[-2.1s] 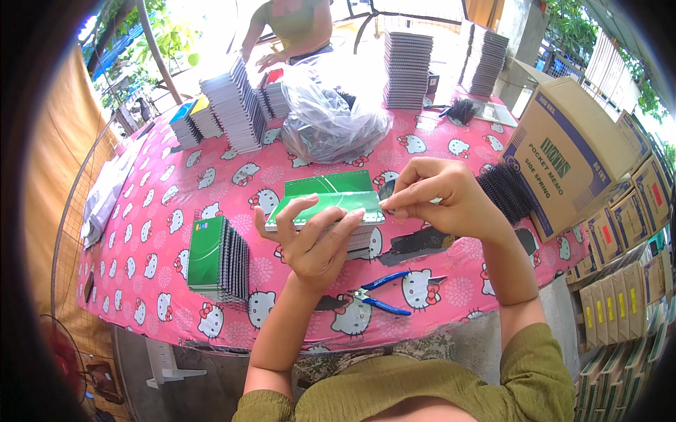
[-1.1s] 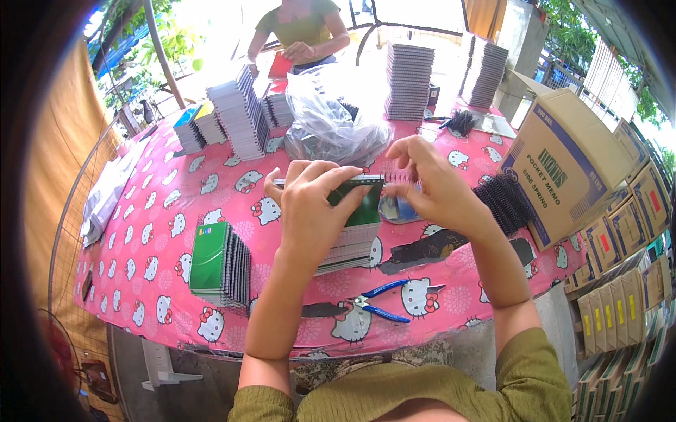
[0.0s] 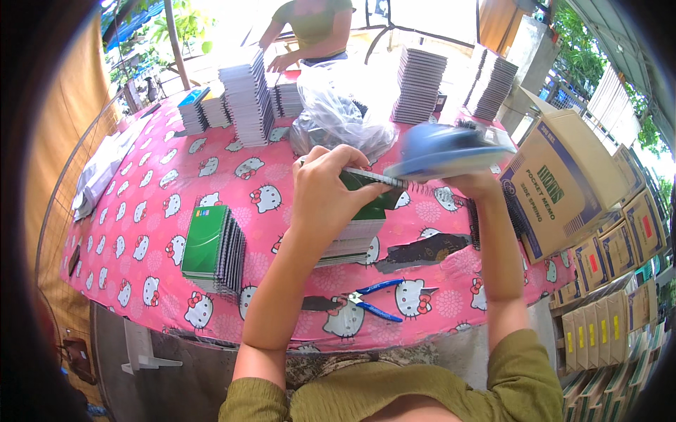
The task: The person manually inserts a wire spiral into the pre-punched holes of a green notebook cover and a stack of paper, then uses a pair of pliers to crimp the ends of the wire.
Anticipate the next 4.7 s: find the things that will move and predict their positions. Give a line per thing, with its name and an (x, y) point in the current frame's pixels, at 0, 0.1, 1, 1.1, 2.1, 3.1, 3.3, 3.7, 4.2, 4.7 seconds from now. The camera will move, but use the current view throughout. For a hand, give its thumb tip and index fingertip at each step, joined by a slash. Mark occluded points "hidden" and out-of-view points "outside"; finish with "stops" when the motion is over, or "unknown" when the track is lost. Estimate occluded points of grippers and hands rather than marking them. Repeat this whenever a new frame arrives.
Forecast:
green notebook: (361, 188) (363, 187) (364, 174) (361, 173) (336, 207) (318, 214) (204, 229) (203, 241) (207, 237) (207, 237)
black wire spiral: (425, 190) (432, 191) (388, 158) (385, 157) (361, 207) (331, 218) (229, 241) (220, 245) (219, 242) hidden
blue slide sandal: (446, 153) (412, 156) (370, 137) (389, 120) (424, 206) stops
blue-handled pliers: (373, 300) (373, 300) (373, 300) (373, 300) (377, 293) (350, 285) (377, 293) (381, 296) stops
left hand: (377, 187)/(361, 162) (378, 189)/(361, 163) (332, 163)/(317, 139) (329, 166)/(317, 143) (349, 246)/(344, 237) (295, 253)/(292, 261) (176, 248)/(177, 264) (177, 263)/(176, 269) (166, 244)/(161, 241) (226, 209)/(216, 187)
right hand: (438, 173)/(424, 139) (437, 175)/(420, 140) (392, 150)/(381, 127) (392, 150)/(381, 125) (379, 309)/(380, 285) (371, 293)/(356, 278) (378, 310)/(381, 280) (511, 293)/(523, 284) (455, 330)/(462, 313) (438, 348)/(441, 331)

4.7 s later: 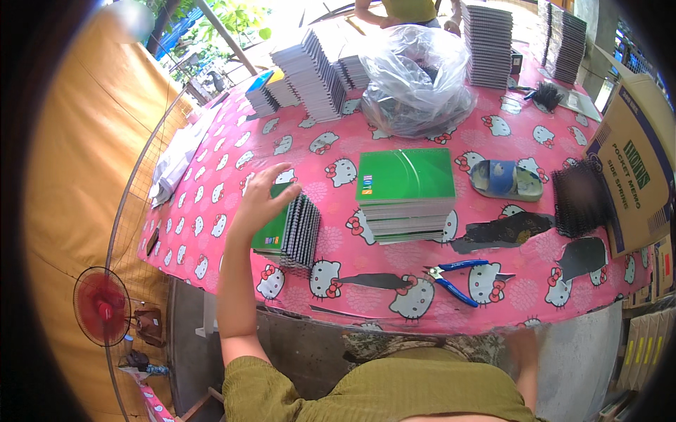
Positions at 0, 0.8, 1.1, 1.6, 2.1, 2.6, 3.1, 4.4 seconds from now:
left hand: (295, 187)/(285, 166) (306, 213)/(288, 166) (296, 214)/(270, 155) (297, 227)/(282, 182) (292, 219)/(279, 181) (294, 220)/(282, 183) (292, 226)/(280, 191) (429, 147)/(424, 143)
right hand: (506, 337)/(513, 319) (497, 338)/(501, 326) (505, 317)/(503, 315) (500, 303)/(498, 306) (501, 301)/(498, 306) (503, 302)/(500, 308) (507, 307)/(502, 315) (569, 170)/(574, 168)

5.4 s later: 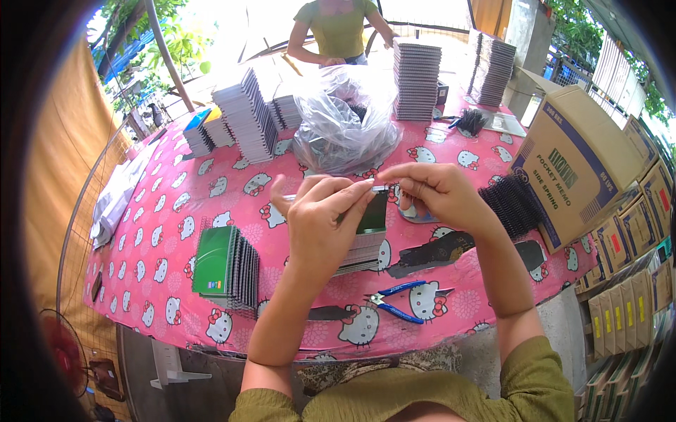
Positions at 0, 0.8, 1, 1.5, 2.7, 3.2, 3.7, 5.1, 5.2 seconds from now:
green notebook: (354, 209) (349, 205) (349, 205) (352, 201) (332, 203) (336, 223) (342, 223) (212, 258) (212, 258)
black wire spiral: (397, 188) (426, 201) (423, 201) (400, 191) (325, 182) (361, 223) (364, 227) (237, 253) (230, 254)
blue slide sandal: (418, 211) (431, 199) (434, 153) (412, 141) (422, 207) (420, 214) stops
blue-handled pliers: (397, 301) (397, 301) (397, 301) (397, 301) (397, 301) (403, 289) (397, 281) (384, 308) (384, 308)
left hand: (368, 196)/(366, 183) (364, 201)/(348, 182) (370, 201)/(351, 187) (366, 195)/(345, 162) (326, 194)/(309, 180) (361, 256)/(351, 252) (359, 259)/(351, 261) (252, 205)/(251, 188) (302, 189)/(299, 171)
right hand: (399, 196)/(390, 185) (448, 221)/(454, 200) (447, 180)/(446, 158) (426, 168)/(410, 146) (439, 221)/(447, 199) (409, 306)/(409, 278) (409, 297)/(404, 269) (513, 179)/(517, 179) (514, 177)/(516, 172)

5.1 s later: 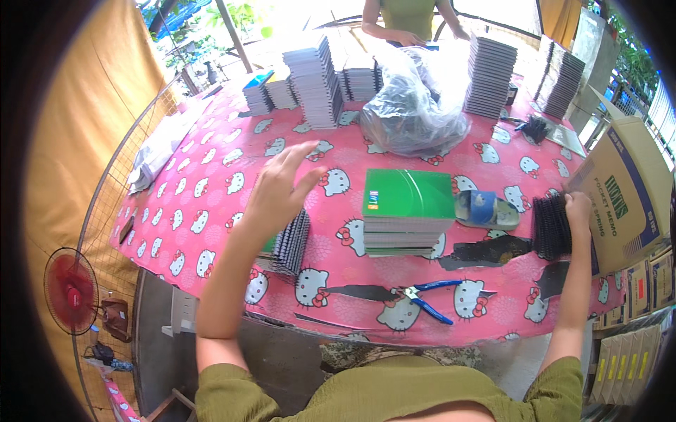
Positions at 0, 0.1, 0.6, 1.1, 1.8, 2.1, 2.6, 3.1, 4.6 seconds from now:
green notebook: (409, 194) (409, 194) (411, 190) (426, 182) (428, 184) (428, 184) (428, 185) (436, 184) (430, 172)
black wire spiral: hidden (566, 198) (534, 200) (492, 168) (484, 176) (474, 175) (498, 200) (491, 182) (434, 153)
blue slide sandal: (486, 210) (486, 210) (486, 210) (486, 210) (486, 210) (486, 210) (484, 196) (494, 143) (461, 221)
left hand: (318, 169)/(318, 151) (378, 162)/(375, 142) (425, 164)/(420, 159) (447, 171)/(435, 161) (444, 175)/(436, 160) (439, 178)/(431, 158) (447, 185)/(431, 160) (447, 183)/(429, 159) (401, 165)/(391, 141)
right hand: (566, 195)/(570, 195) (567, 192)/(570, 189) (518, 200)/(518, 185) (477, 170)/(475, 155) (467, 174)/(469, 166) (482, 166)/(478, 154) (492, 221)/(499, 201) (500, 172)/(488, 141) (506, 197)/(510, 173)

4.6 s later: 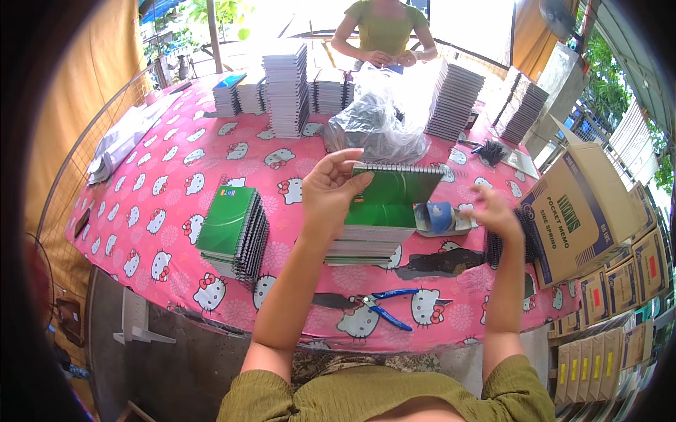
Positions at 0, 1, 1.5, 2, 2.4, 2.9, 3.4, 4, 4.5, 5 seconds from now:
green notebook: (396, 185) (383, 192) (382, 195) (389, 198) (369, 183) (378, 216) (248, 188) (232, 218) (223, 221) (223, 221)
green notebook: (382, 215) (382, 215) (382, 215) (382, 215) (382, 215) (382, 215) (382, 215) (382, 215) (382, 215) (404, 189)
black wire spiral: (401, 168) (391, 173) (388, 176) (402, 181) (405, 177) (401, 221) (225, 169) (213, 210) (206, 214) (206, 214)
blue-handled pliers: (388, 306) (388, 306) (388, 306) (388, 306) (383, 309) (414, 280) (386, 299) (393, 300) stops
left hand: (369, 177)/(362, 153) (363, 182)/(358, 163) (364, 185)/(358, 163) (366, 188)/(362, 172) (391, 226)/(388, 222) (389, 251)/(384, 248) (212, 208)/(206, 231) (193, 230)/(203, 222) (173, 254)/(173, 235) (318, 212)/(288, 170)
right hand: (463, 213)/(468, 191) (388, 171)/(390, 157) (382, 179)/(380, 163) (390, 200)/(396, 167) (391, 318)/(397, 291) (406, 292)/(424, 258) (383, 309)/(389, 283) (258, 163)/(259, 177) (286, 199)/(308, 170) (420, 195)/(436, 188)

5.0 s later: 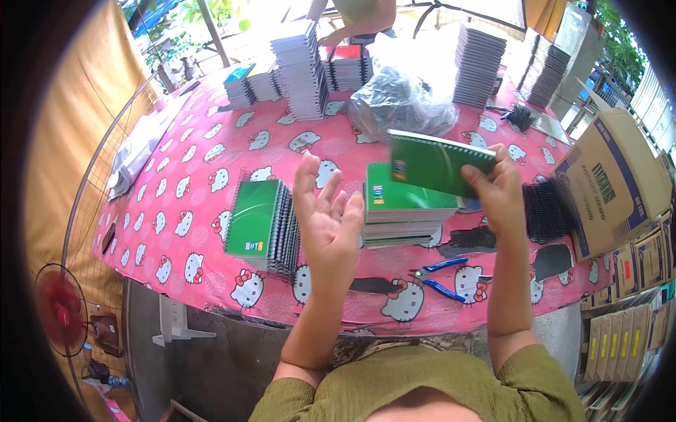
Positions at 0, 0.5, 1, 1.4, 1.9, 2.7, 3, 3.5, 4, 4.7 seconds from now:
green notebook: (439, 164) (418, 177) (417, 176) (423, 178) (422, 179) (424, 185) (424, 180) (436, 178) (432, 177) (425, 174)
black wire spiral: hidden hidden (537, 186) (493, 172) (494, 165) (478, 178) (494, 183) (490, 178) (467, 169) (448, 166)
blue slide sandal: (473, 203) (473, 203) (473, 203) (473, 203) (473, 203) (473, 203) (476, 186) (540, 129) (496, 132) (443, 126)
left hand: (354, 198)/(315, 156) (424, 171)/(422, 157) (440, 170)/(430, 150) (442, 170)/(432, 158) (441, 167)/(433, 152) (437, 178)/(430, 158) (436, 178)/(423, 155) (446, 172)/(427, 157) (427, 164)/(403, 125) (390, 158)/(382, 137)
right hand: (457, 168)/(472, 160) (487, 176)/(496, 171) (534, 183)/(535, 180) (484, 176)/(482, 160) (477, 171)/(474, 154) (495, 155)/(490, 139) (488, 204)/(489, 177) (491, 152)/(486, 136) (479, 156)/(467, 133) (453, 150)/(437, 115)

